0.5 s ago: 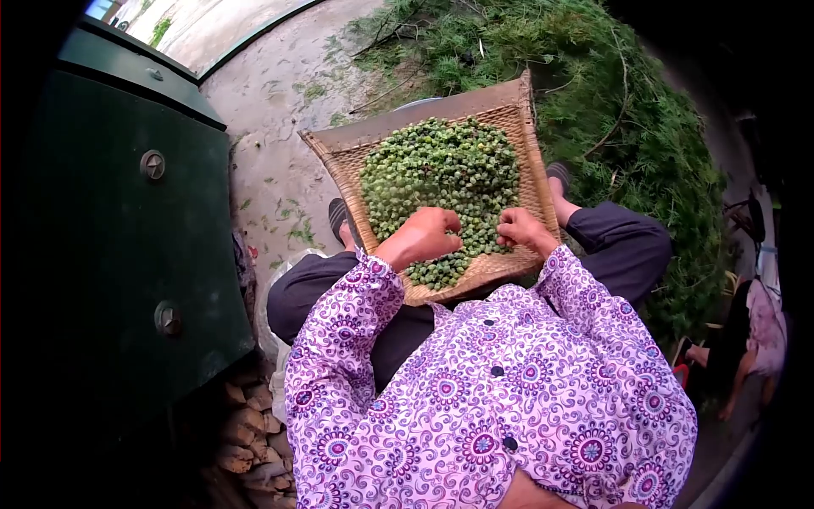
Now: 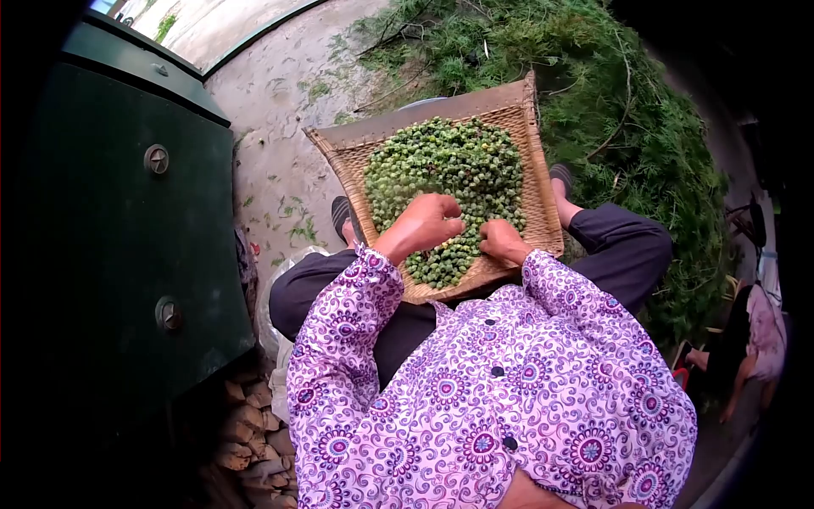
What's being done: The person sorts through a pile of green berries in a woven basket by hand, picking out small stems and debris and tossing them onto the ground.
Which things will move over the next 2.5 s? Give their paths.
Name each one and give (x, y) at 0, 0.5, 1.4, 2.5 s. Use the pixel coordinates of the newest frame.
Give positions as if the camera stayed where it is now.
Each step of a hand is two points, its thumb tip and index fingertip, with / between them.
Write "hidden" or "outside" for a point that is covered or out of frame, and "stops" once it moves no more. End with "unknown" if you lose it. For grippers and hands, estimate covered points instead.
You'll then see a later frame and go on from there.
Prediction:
left hand: (461, 226)/(456, 215) (488, 231)/(485, 220) (466, 258)/(466, 241) (452, 202)/(449, 195)
right hand: (483, 242)/(485, 238) (490, 224)/(492, 228) (509, 218)/(505, 213) (493, 205)/(487, 201)

